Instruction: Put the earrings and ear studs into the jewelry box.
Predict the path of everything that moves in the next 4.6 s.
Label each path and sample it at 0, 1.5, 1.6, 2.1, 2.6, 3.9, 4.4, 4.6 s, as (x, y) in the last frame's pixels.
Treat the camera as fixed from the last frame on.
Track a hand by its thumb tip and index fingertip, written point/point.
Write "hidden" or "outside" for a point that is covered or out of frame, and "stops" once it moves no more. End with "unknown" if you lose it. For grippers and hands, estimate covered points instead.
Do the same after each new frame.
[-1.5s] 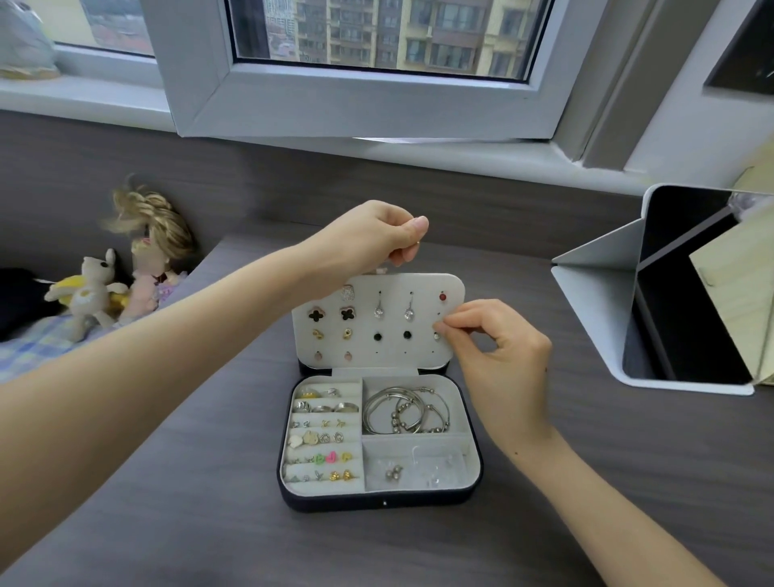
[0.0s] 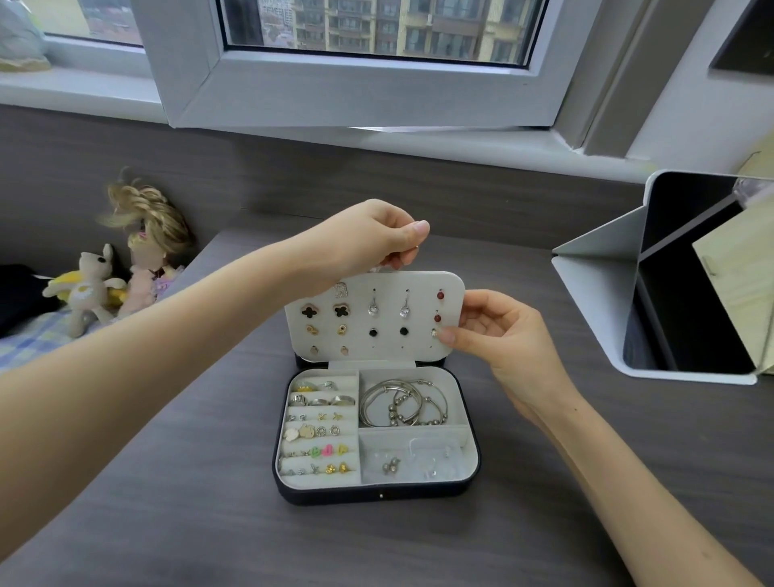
black jewelry box: (376, 399) (367, 411) stops
red stud earring: (438, 318) (442, 372) (443, 373) (443, 375) (443, 372) stops
left hand: (431, 223)/(407, 262) (455, 333)/(427, 357) (458, 338)/(426, 356) (454, 344)/(430, 363) (464, 345)/(440, 370) (453, 353)/(445, 362) (455, 351)/(436, 357) (449, 356)/(436, 359)
right hand: (436, 336)/(443, 301) (444, 367)/(448, 358) (443, 369)/(448, 360) (445, 369)/(447, 359) (446, 366)/(447, 358) stops

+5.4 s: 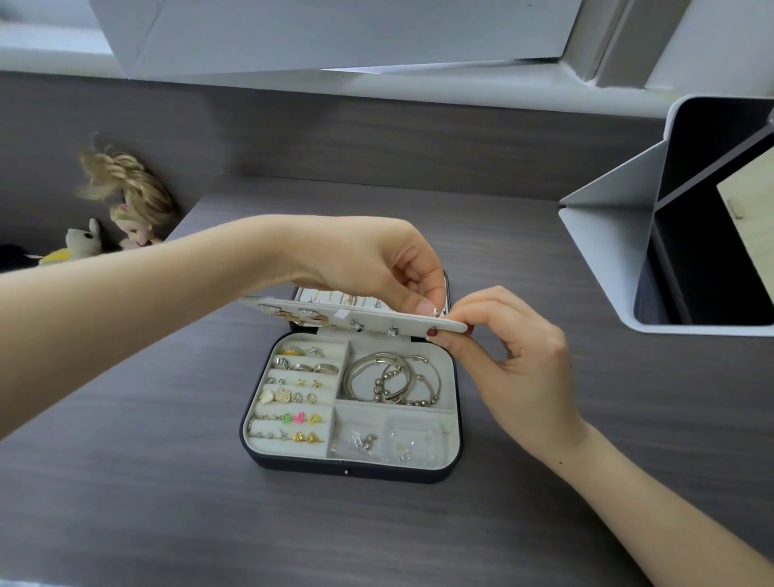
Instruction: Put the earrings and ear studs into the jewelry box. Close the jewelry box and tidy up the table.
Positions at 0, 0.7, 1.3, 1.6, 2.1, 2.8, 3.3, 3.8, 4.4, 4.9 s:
black jewelry box: (353, 379) (355, 381) (354, 380) (355, 379) (363, 360) (357, 372) (352, 414) (351, 403) (351, 408) (350, 412)
left hand: (442, 318)/(437, 323) (448, 321)/(435, 330) (434, 319)/(435, 327) (441, 266)/(440, 290) (303, 239)/(306, 270) (263, 240)/(286, 230) (225, 357)/(253, 311) (227, 352)/(252, 308) (229, 377)/(246, 329) (231, 424)/(252, 371)
right hand: (437, 323)/(442, 325) (430, 335)/(436, 331) (436, 324)/(437, 327) (435, 325)/(438, 321) (437, 277)/(439, 269) (454, 362)/(434, 340) (476, 449)/(422, 421) (342, 454)/(357, 464) (353, 440)/(364, 466) (375, 448)/(385, 497)

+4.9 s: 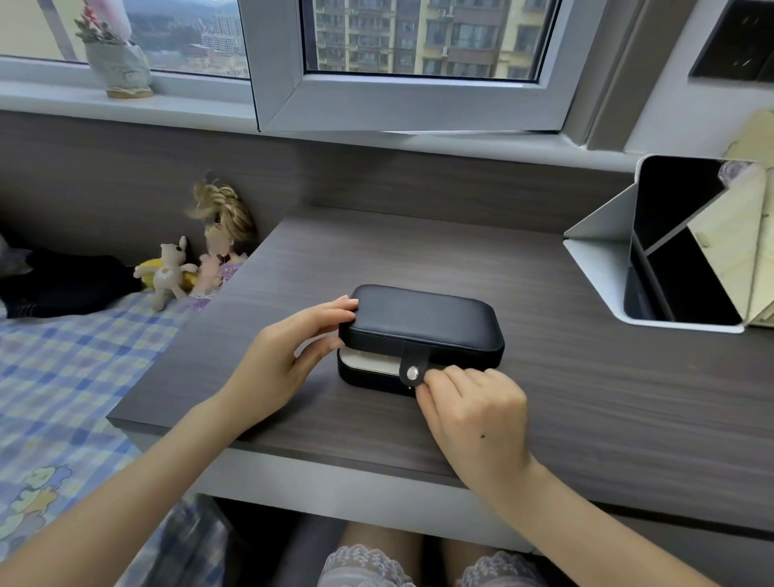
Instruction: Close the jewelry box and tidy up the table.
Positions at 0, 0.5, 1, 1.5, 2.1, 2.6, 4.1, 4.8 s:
black jewelry box: (420, 336) (419, 339) (422, 342) (423, 342) (418, 339) (418, 339) (485, 276) (493, 238)
left hand: (341, 338)/(356, 306) (341, 344)/(355, 313) (369, 380)/(358, 351) (388, 371)/(393, 341) (386, 381)/(394, 342) (424, 383)/(387, 350) (432, 249)/(439, 262) (452, 225)/(453, 232)
right hand: (435, 367)/(442, 398) (438, 370)/(438, 397) (440, 373)/(447, 400) (423, 373)/(457, 391) (403, 382)/(413, 334) (401, 377)/(410, 331) (514, 317)/(529, 249) (515, 267)/(526, 220)

